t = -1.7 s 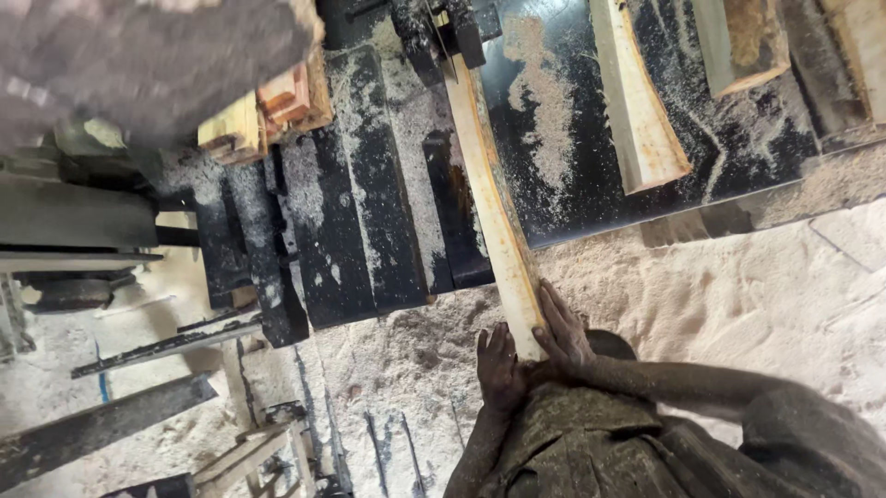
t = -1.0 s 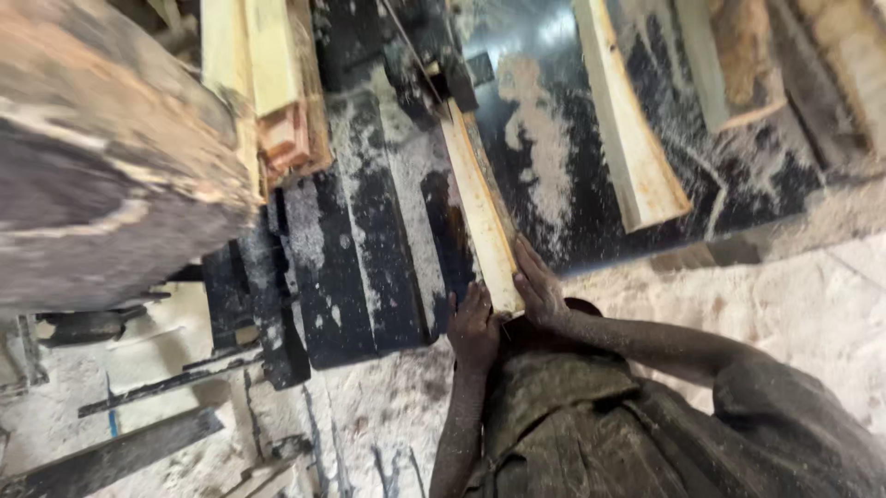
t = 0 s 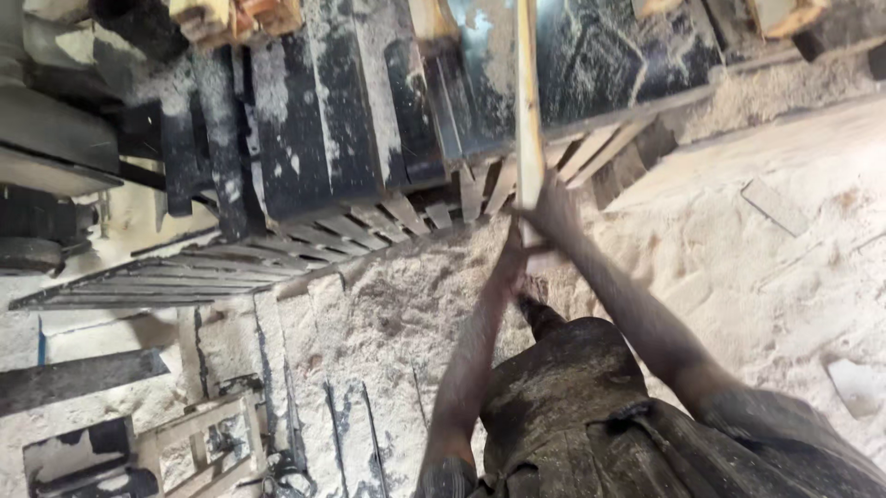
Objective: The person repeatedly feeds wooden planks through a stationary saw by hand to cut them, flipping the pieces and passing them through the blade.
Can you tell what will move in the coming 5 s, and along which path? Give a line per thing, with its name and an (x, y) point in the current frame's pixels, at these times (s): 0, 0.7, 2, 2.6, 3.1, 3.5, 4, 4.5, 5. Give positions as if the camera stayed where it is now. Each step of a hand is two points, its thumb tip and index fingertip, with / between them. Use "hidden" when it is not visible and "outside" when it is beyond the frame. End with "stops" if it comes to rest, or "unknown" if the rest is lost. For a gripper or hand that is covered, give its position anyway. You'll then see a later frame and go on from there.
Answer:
pale tapered wooden plank: (432, 19) (432, 19) (432, 19) (432, 19) (432, 19) (432, 19) (432, 19) outside (493, 203)
thin curved plank with a dark knot: (529, 111) (463, 315) (444, 188) (447, 170) (443, 102) (458, 48) (449, 10) (451, 36) (410, 55)
left hand: (549, 247)/(529, 213) (529, 497)/(501, 442) (505, 383)/(478, 345) (491, 350)/(464, 323) (504, 268)/(461, 228) (519, 209)/(452, 153) (499, 133)/(435, 79) (478, 78)/(428, 56) (519, 333)/(514, 318)
right hand: (512, 211)/(548, 171) (486, 462)/(506, 374) (449, 335)/(482, 258) (447, 299)/(481, 228) (451, 234)/(482, 181) (456, 156)/(485, 115) (442, 85)/(467, 51) (586, 54)/(616, 3) (498, 325)/(527, 266)

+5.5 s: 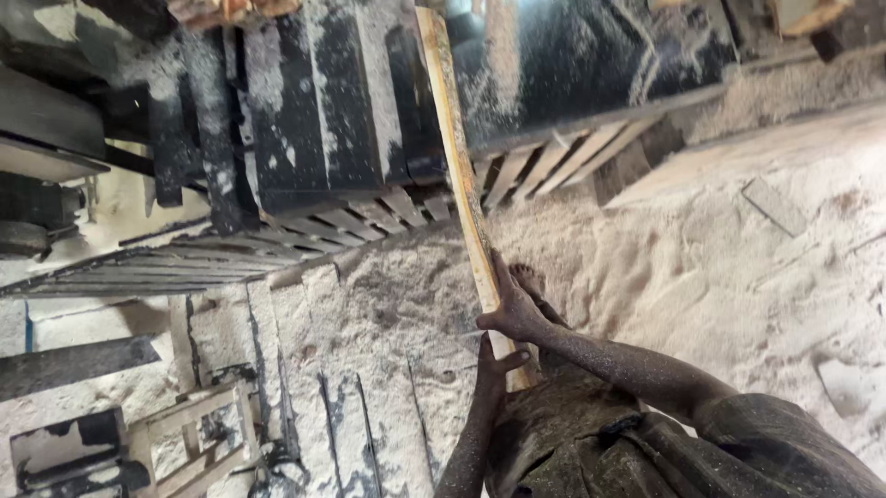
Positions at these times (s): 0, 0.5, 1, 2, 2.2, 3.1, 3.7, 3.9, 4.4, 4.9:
pale tapered wooden plank: (471, 201) (465, 152) (474, 113) (464, 75) (466, 62) (464, 11) (436, 5) hidden hidden hidden
grey-streaked plank with orange bark edge: outside outside outside outside outside outside (602, 88) (563, 187) (493, 228) (481, 152)
left hand: (524, 356)/(508, 323) (514, 322)/(492, 283) (516, 266)/(497, 222) (486, 224)/(477, 203) (477, 203)/(472, 180) (469, 75)/(448, 57) (547, 219)/(518, 193) (560, 312)/(548, 279) (546, 419)/(515, 356) (506, 348)/(476, 305)
right hand: (484, 324)/(502, 250) (476, 271)/(499, 205) (471, 215)/(498, 153) (498, 183)/(503, 151) (499, 162)/(500, 134) (529, 12)/outside (588, 168)/(633, 123) (572, 298)/(591, 245) (514, 351)/(548, 288) (489, 278)/(528, 224)

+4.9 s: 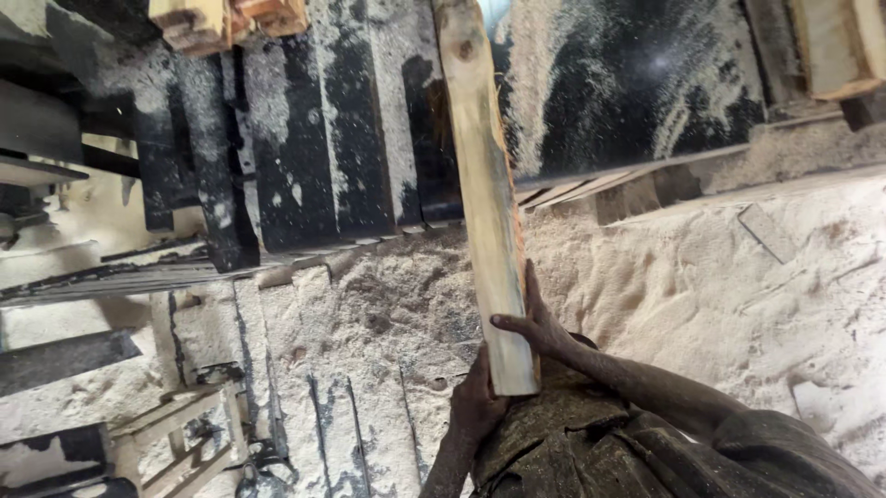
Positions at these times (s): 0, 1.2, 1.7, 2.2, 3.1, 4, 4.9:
grey-streaked plank with orange bark edge: (487, 194) (504, 90) (480, 70) outside hidden (645, 65) (645, 65)
thick long yellowish plank: (839, 47) (839, 47) (839, 47) (712, 157) (522, 322) (503, 293) (503, 265)
left hand: (508, 387)/(479, 343) (504, 241)/(491, 209) (496, 159)/(475, 132) (505, 126)/(453, 104) (552, 494)/(548, 467) (549, 476)/(534, 432) (538, 439)/(523, 397)
right hand: (494, 321)/(532, 262) (525, 141)/(536, 114) (507, 82)/(529, 40) unknown

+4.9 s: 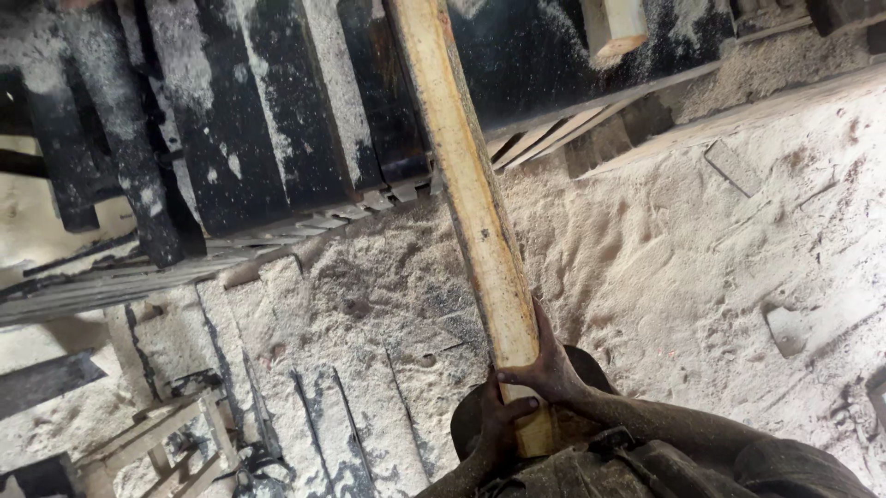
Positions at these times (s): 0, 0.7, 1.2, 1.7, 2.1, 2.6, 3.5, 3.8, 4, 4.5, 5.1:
grey-streaked plank with orange bark edge: (615, 28) (615, 28) (615, 28) (615, 28) (615, 28) (615, 28) outside (547, 101) (499, 184) (432, 182) (440, 136)
thick long yellowish plank: (482, 228) (466, 168) (469, 134) (469, 103) (462, 65) (452, 31) (664, 4) stops
left hand: (531, 403)/(512, 362) (510, 335)/(498, 302) (507, 275)/(497, 251) (497, 226)/(489, 208) (491, 223)/(464, 197) (476, 161)/(450, 136) (464, 71)/(419, 39) (502, 197)/(479, 161) (546, 367)/(508, 298) (478, 370)/(456, 343) (486, 341)/(464, 305)
right hand: (497, 377)/(535, 299) (475, 305)/(517, 230) (474, 248)/(519, 172) (462, 200)/(509, 123) (451, 148)/(500, 71) (433, 78)/(483, 2) (598, 16)/outside (536, 180)/(579, 124) (499, 312)/(545, 240) (446, 338)/(481, 253) (458, 300)/(493, 221)

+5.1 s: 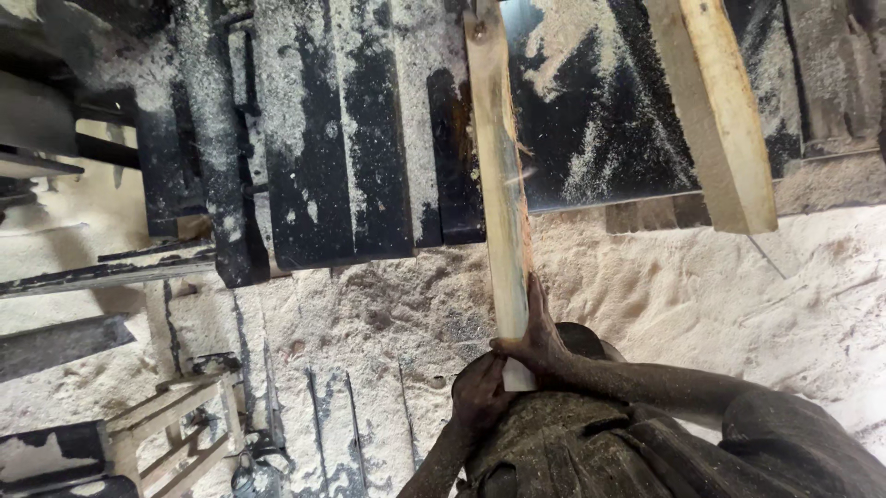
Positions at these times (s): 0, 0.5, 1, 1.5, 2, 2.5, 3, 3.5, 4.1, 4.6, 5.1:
grey-streaked plank with orange bark edge: (501, 194) (513, 168) (519, 135) (516, 110) (517, 66) (669, 50) stops
thick long yellowish plank: (713, 111) (713, 111) (713, 111) (713, 111) (713, 111) (610, 146) (505, 334) (487, 304) (487, 261) (488, 241) (506, 203)
left hand: (519, 389)/(502, 351) (508, 336)/(504, 308) (512, 287)/(507, 264) (527, 249)/(504, 222) (511, 153)/(495, 133) (580, 224)/(541, 197) (547, 491)/(534, 442) (518, 447)/(513, 410) (515, 426)/(503, 388) (514, 399)/(503, 368) (520, 361)/(516, 331)
right hand: (496, 344)/(538, 275) (494, 288)/(542, 224) (494, 242)/(544, 177) (493, 200)/(542, 136) (575, 104)/(622, 32) (582, 177)/(634, 134) (504, 438)/(551, 363) (476, 393)/(527, 318) (473, 368)/(527, 299) (478, 343)/(529, 273) (484, 303)/(538, 240)

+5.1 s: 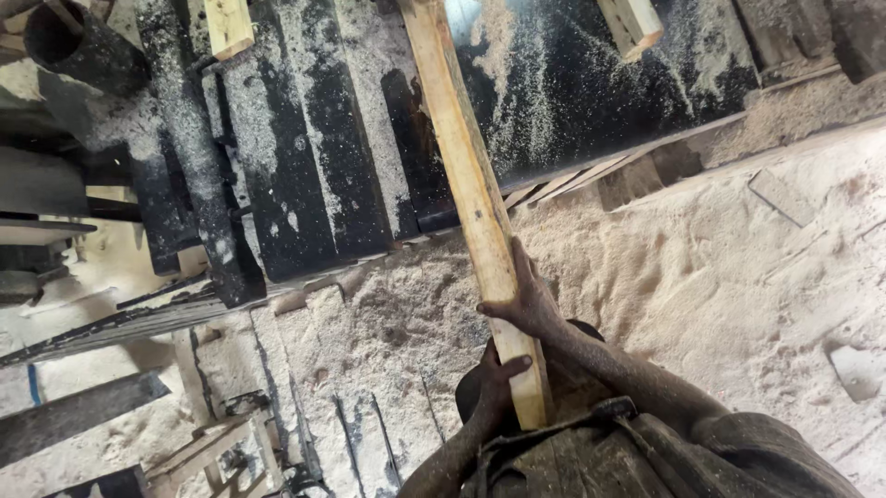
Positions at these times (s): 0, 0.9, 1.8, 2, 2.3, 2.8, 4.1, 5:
grey-streaked plank with orange bark edge: (630, 28) (630, 28) (630, 28) (630, 28) outside (507, 187) (495, 182) (491, 155)
thick long yellowish plank: (478, 212) (508, 135) (535, 69) (530, 59) (508, 86) outside stops
left hand: (528, 362)/(521, 333) (568, 317)/(491, 260) (546, 188)/(475, 137) (534, 155)/(463, 105) (514, 135)/(448, 102) (549, 337)/(556, 316) (541, 312)/(530, 284) (533, 287)/(503, 256)
right hand: (479, 312)/(522, 240) (501, 268)/(537, 197) (481, 136)/(520, 75) (522, 87)/(550, 24) (634, 67)/(662, 39) (562, 344)/(573, 304) (478, 245)/(513, 181) (527, 289)/(526, 264)

